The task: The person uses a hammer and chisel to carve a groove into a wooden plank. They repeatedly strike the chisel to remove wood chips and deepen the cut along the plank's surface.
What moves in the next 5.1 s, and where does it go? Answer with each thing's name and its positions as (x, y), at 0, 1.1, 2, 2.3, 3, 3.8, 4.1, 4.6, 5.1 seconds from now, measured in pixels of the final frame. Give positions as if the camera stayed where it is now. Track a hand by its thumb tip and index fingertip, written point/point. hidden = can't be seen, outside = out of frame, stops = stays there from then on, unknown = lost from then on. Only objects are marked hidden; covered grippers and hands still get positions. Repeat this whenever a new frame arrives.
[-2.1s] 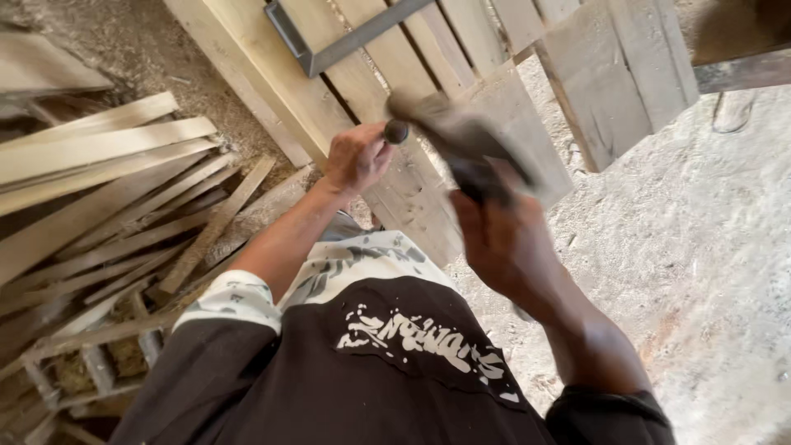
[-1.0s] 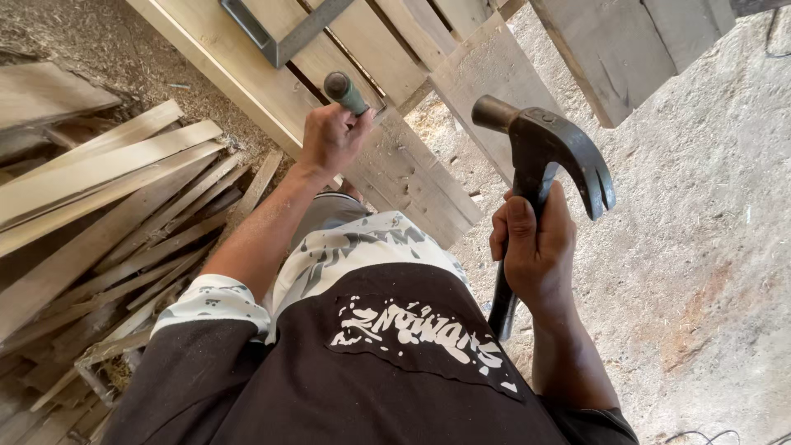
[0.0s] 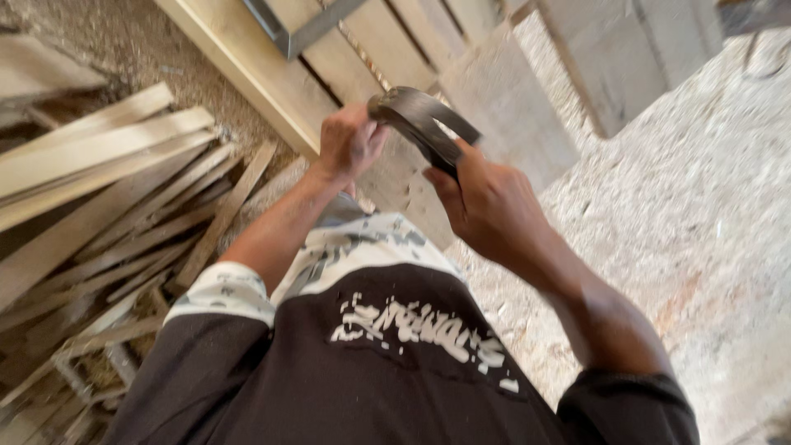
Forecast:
black claw hammer: (442, 151) (572, 199) (543, 177) (489, 161) (587, 146) (600, 190) (604, 192) (579, 191) (574, 188)
green-handled chisel: (374, 114) (369, 88) (380, 103) (391, 113) (405, 100) (391, 105) (364, 88) (375, 93) (375, 97)
left hand: (389, 120)/(380, 121) (392, 99)/(386, 104) (396, 103)/(384, 115) (399, 109)/(393, 111) (402, 106)/(399, 105) (409, 115)/(406, 120) (377, 102)/(382, 103) (388, 108)/(391, 109) (389, 112)/(391, 113)
right hand: (426, 173)/(451, 178) (562, 216)/(543, 217) (528, 196)/(519, 197) (457, 157)/(477, 148) (552, 189)/(544, 194) (591, 207)/(565, 204) (595, 210)/(568, 205) (570, 204)/(547, 201) (564, 203)/(541, 203)

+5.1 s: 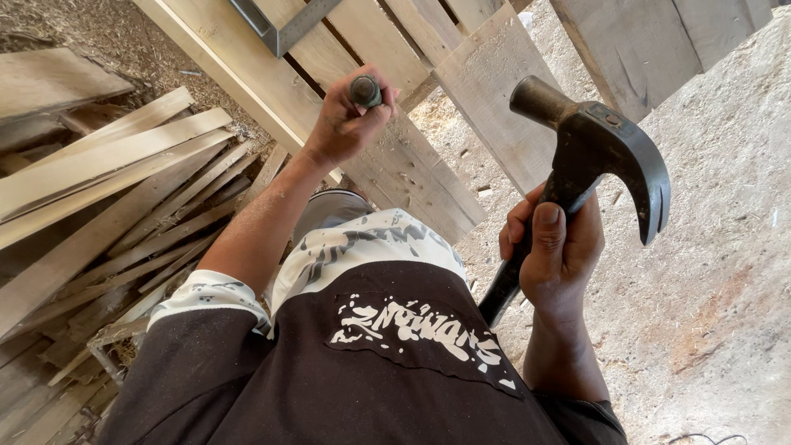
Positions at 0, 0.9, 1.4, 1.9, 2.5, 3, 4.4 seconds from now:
black claw hammer: (566, 189) (554, 190) (550, 187) (528, 178) (530, 181) (500, 192) (609, 181)
green-handled chisel: (366, 94) (362, 93) (366, 94) (361, 90) (365, 95) (388, 123) (383, 109)
left hand: (382, 109)/(382, 110) (379, 105)/(379, 108) (387, 106)/(383, 108) (382, 105)/(379, 109) (383, 109)/(380, 110) (400, 132)/(394, 130) (370, 136)/(397, 88)
right hand: (553, 206)/(532, 205) (541, 205)/(525, 200) (534, 199)/(520, 198) (513, 194)/(506, 188) (520, 199)/(511, 192) (472, 209)/(476, 207) (582, 195)/(571, 194)

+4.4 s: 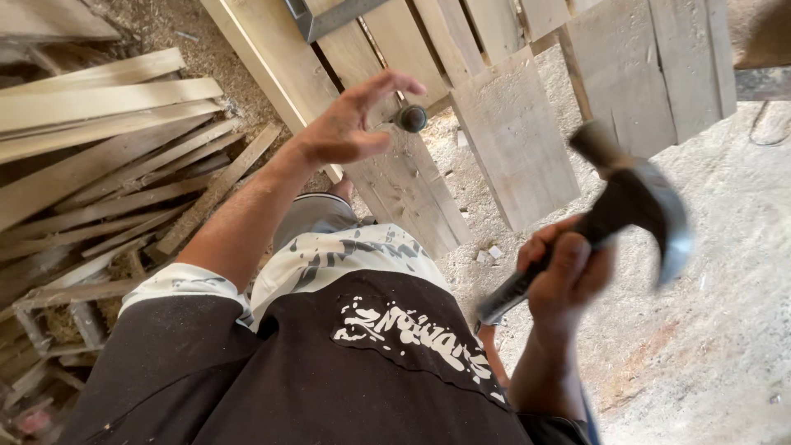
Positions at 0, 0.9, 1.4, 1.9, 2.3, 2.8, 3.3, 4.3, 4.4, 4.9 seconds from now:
black claw hammer: (599, 225) (514, 193) (524, 169) (532, 165) stops
green-handled chisel: (405, 119) (405, 119) (405, 119) (405, 119) (405, 119) (404, 109) (336, 132) (354, 121) (352, 123) (352, 134)
left hand: (380, 139)/(417, 99) (330, 375)/(332, 382) (329, 371)/(324, 390) (389, 151)/(356, 117) (397, 150)/(365, 108) (418, 101)/(410, 94) (362, 111)/(361, 113) (372, 112)/(371, 109) (371, 113)/(371, 111) (374, 121)/(375, 123)
right hand: (575, 233)/(562, 230) (502, 174)/(515, 175) (507, 170)/(527, 164) (514, 160)/(535, 149) (510, 159)/(533, 145) (512, 161)/(531, 150) stops

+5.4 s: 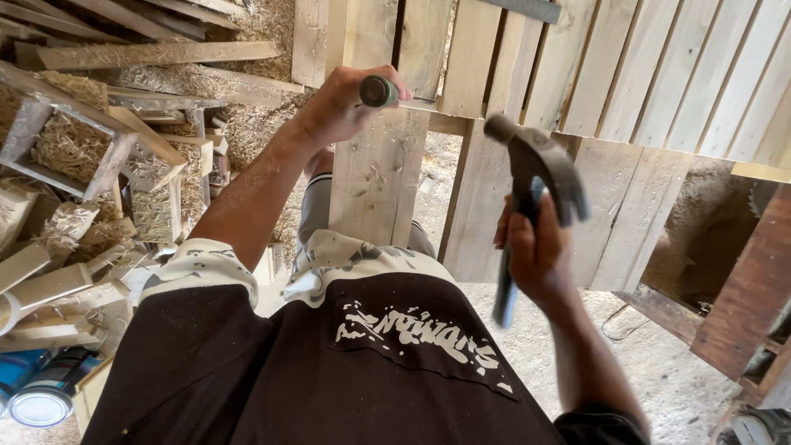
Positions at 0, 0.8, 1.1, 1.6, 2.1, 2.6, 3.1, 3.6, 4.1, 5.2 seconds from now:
black claw hammer: (525, 198) (485, 141) (455, 113) (514, 105) (671, 184) (629, 184) (538, 138) (499, 105) (551, 92) (594, 224)
green-handled chisel: (383, 93) (385, 90) (389, 92) (398, 78) (398, 78) (405, 80) (422, 83) (425, 86) (431, 80) (416, 70)
left hand: (393, 101)/(397, 101) (401, 89)/(418, 86) (408, 88)/(419, 85) (407, 80)/(422, 72) (418, 84)/(417, 88) (413, 86)/(421, 85) (419, 82)/(428, 81) (416, 86)/(438, 69) (430, 76)/(447, 67) (413, 87)/(409, 86)
right hand: (520, 213)/(510, 207) (469, 151)/(463, 140) (456, 137)/(468, 133) (508, 146)/(511, 142) (671, 200)/(636, 192) (621, 201)/(597, 199) (504, 144)/(513, 134) (495, 134)/(514, 137) (540, 128)/(539, 119) (590, 235)/(569, 234)

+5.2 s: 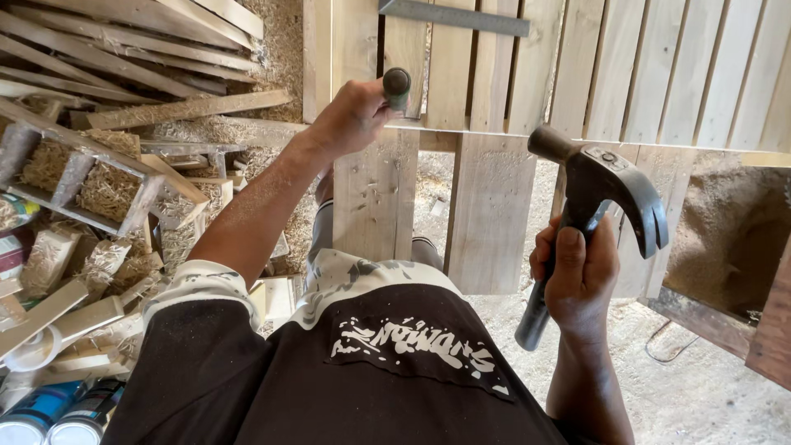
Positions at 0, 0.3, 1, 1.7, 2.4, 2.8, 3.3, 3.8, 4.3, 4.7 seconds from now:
black claw hammer: (578, 216) (578, 218) (512, 123) (677, 181) (677, 230) (649, 227) (632, 221) (617, 209) (508, 128) (508, 120)
green-handled chisel: (397, 91) (402, 93) (419, 98) (422, 102) (353, 84) (413, 89) (417, 92) (420, 93) (430, 102) (432, 102)
left hand: (402, 109)/(398, 109) (400, 107)/(398, 107) (411, 102)/(418, 101) (414, 106)/(422, 108) (375, 99)/(380, 100) (409, 104)/(418, 97) (417, 108)/(422, 96) (418, 109)/(430, 87) (416, 106)/(427, 99) (422, 106)/(433, 98)
right hand: (575, 226)/(557, 229) (574, 228)/(557, 231) (491, 155)/(497, 144) (633, 154)/(597, 149) (677, 222)/(637, 229) (647, 239)/(616, 238) (626, 232)/(599, 234) (607, 221)/(587, 221) (505, 153)/(510, 145) (509, 136)/(512, 140)

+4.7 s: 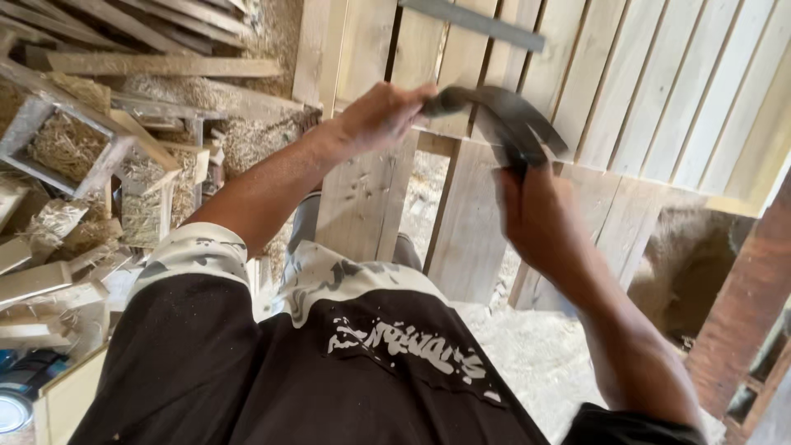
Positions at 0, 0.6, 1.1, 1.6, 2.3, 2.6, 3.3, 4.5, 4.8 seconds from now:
black claw hammer: (517, 142) (609, 170) (647, 255) (611, 240) (531, 163) (683, 268) (667, 248) (605, 223) (582, 194)
green-handled chisel: (435, 105) (435, 105) (395, 94) (431, 102) (448, 117) (451, 118) (382, 71) (381, 97) (384, 109)
left hand: (424, 107)/(436, 101) (421, 112)/(430, 109) (411, 107)/(406, 112) (428, 115)/(432, 105) (429, 117)/(433, 111) (429, 119)/(437, 110) (405, 95)/(406, 92) (401, 119)/(398, 108) (403, 124)/(400, 115)
right hand: (517, 159)/(516, 161) (583, 195)/(568, 204) (641, 261)/(604, 258) (605, 252)/(575, 248) (533, 173)/(534, 173) (669, 233)/(624, 216) (687, 252)/(634, 239) (589, 236)/(554, 232) (551, 238)/(554, 210)

